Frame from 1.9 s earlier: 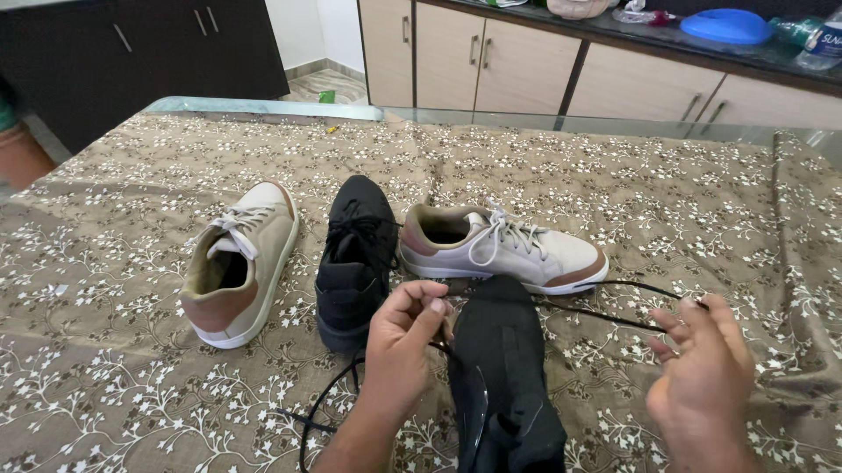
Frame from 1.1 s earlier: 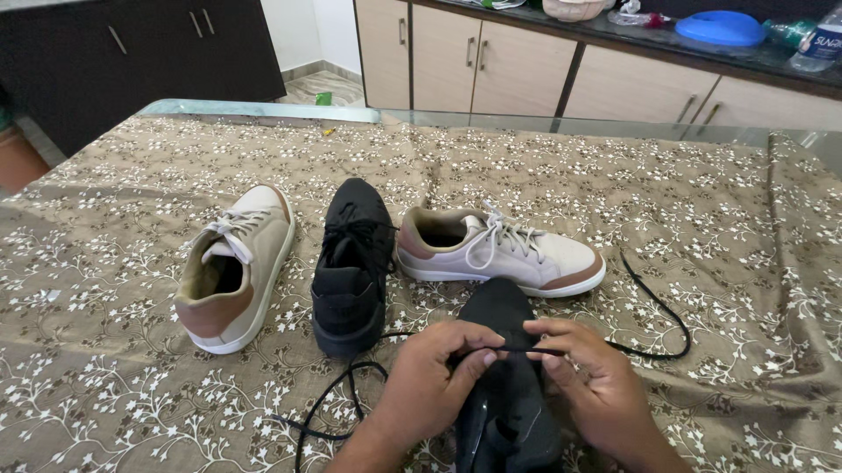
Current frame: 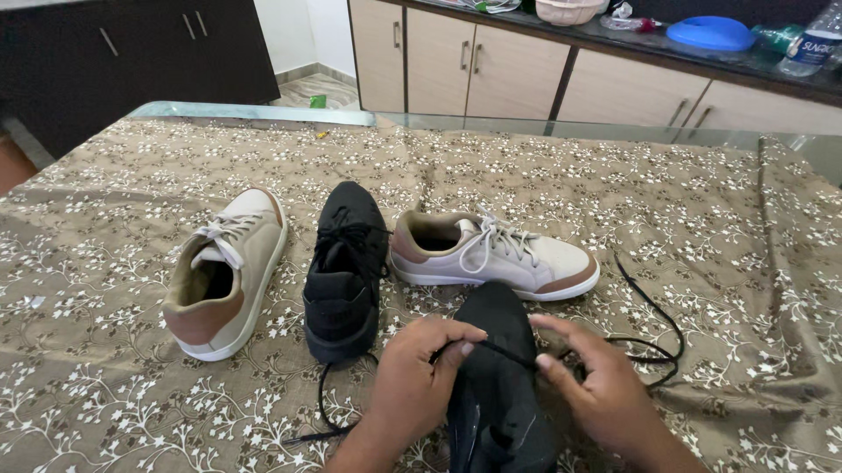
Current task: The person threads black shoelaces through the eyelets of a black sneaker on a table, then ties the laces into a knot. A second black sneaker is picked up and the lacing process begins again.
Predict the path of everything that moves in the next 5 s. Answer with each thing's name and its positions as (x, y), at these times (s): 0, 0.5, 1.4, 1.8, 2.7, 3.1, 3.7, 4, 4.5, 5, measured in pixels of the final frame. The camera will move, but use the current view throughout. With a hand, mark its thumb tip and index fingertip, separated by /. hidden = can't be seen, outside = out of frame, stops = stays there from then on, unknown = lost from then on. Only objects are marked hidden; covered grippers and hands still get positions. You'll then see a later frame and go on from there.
black shoelace: (513, 357) (513, 348) (585, 314) (540, 343) (577, 328) (614, 328) (628, 344) (627, 344) (628, 349) (631, 341)
unlaced black sneaker: (497, 384) (497, 384) (497, 384) (497, 384) (497, 384) (497, 384) (497, 384) (497, 384) (497, 378) (514, 367)
left hand: (467, 345)/(475, 335) (474, 345)/(475, 334) (416, 307)/(413, 298) (474, 340)/(469, 326) (469, 338)/(470, 328) (454, 327)/(456, 317) (496, 370)/(487, 356) (490, 358)/(474, 342) (462, 382)/(467, 341) (475, 388)/(481, 345)
right hand: (548, 357)/(542, 320) (539, 362)/(535, 354) (741, 330)/(730, 323) (581, 329)/(581, 305) (596, 329)/(578, 329) (701, 310)/(682, 315) (532, 368)/(527, 339) (542, 361)/(535, 360) (523, 382)/(515, 385) (528, 394)/(528, 395)

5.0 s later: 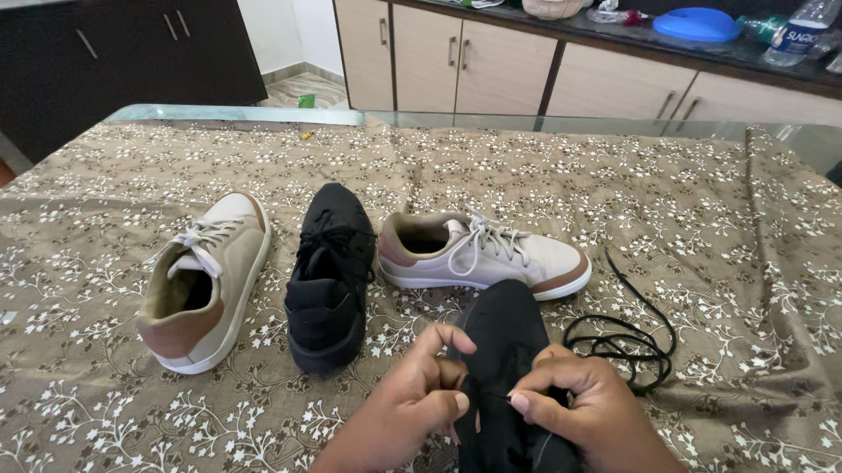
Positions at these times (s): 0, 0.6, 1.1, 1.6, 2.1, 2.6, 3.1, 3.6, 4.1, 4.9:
black shoelace: (624, 347) (622, 347) (617, 346) (618, 349) (616, 347) (546, 379) (543, 376) (564, 368) (534, 373) (523, 369)
left hand: (462, 403)/(468, 355) (470, 405)/(472, 364) (466, 402)/(470, 367) (452, 386)/(460, 378) (448, 397)/(442, 394) (425, 365)/(423, 365) (382, 304)/(387, 309) (461, 389)/(423, 405) (311, 290)/(340, 318) (405, 310)/(403, 354)
right hand: (519, 405)/(519, 405) (505, 402)/(507, 402) (488, 387)/(490, 386) (490, 388)/(486, 372) (504, 386)/(505, 372) (559, 349)/(555, 344) (583, 327)/(573, 328) (630, 310)/(592, 319) (623, 312)/(582, 323) (622, 317)/(581, 323)

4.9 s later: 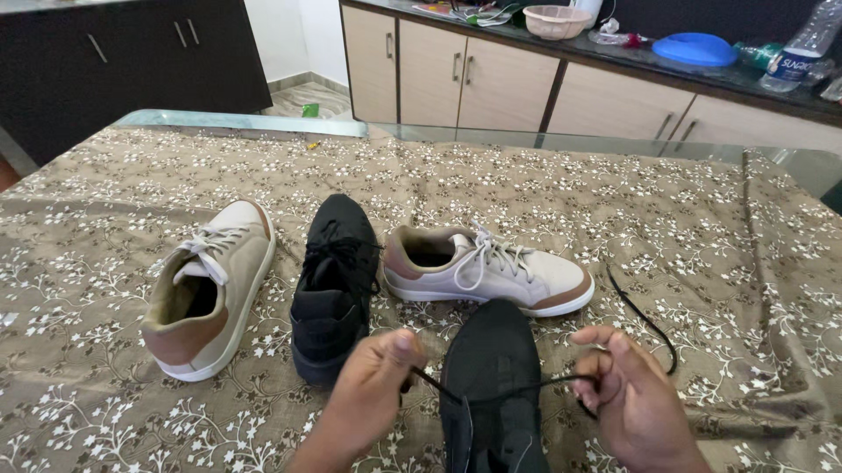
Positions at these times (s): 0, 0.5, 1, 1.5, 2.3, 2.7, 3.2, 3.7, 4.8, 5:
black shoelace: (526, 388) (514, 399) (513, 395) (497, 400) (458, 402) (464, 406) (503, 394) (510, 392) (562, 394) (548, 411)
left hand: (410, 327)/(407, 371) (416, 345)/(402, 351) (425, 339)/(420, 380) (397, 329)/(395, 344) (331, 318)/(354, 365) (284, 331)/(358, 332) (273, 342)/(352, 335) (373, 349)/(397, 348) (396, 360)/(472, 368) (387, 346)/(448, 356)
right hand: (624, 337)/(583, 342) (563, 359)/(548, 370) (563, 358)/(550, 369) (546, 364)/(547, 375) (552, 354)/(557, 366) (578, 341)/(567, 357) (630, 331)/(646, 327) (614, 356)/(632, 341) (659, 325)/(656, 309) (664, 328)/(660, 313)

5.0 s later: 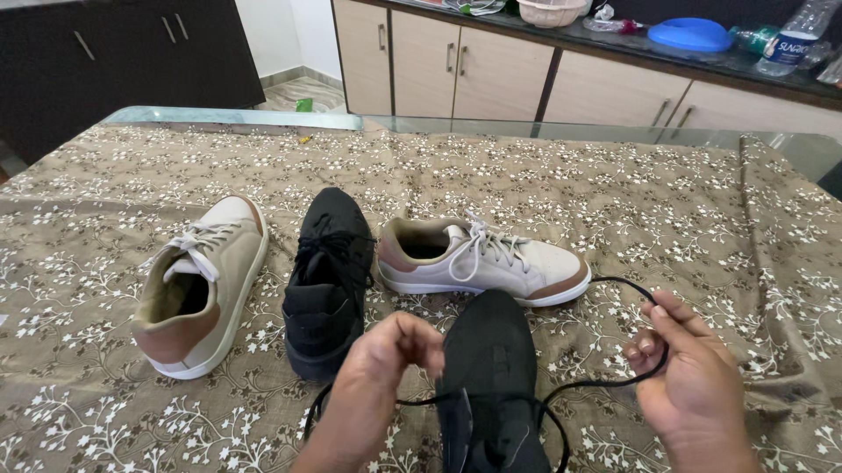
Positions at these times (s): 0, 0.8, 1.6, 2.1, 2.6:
black shoelace: (546, 398) (545, 400) (459, 317) (479, 305) (460, 312)
left hand: (380, 335)/(443, 344) (483, 446)/(450, 433) (366, 308)/(360, 339) (422, 337)/(403, 338) (304, 313)/(325, 328)
right hand: (661, 313)/(657, 298) (654, 317)/(648, 301) (675, 320)/(673, 312) (652, 310)/(642, 309) (627, 317)/(623, 309)

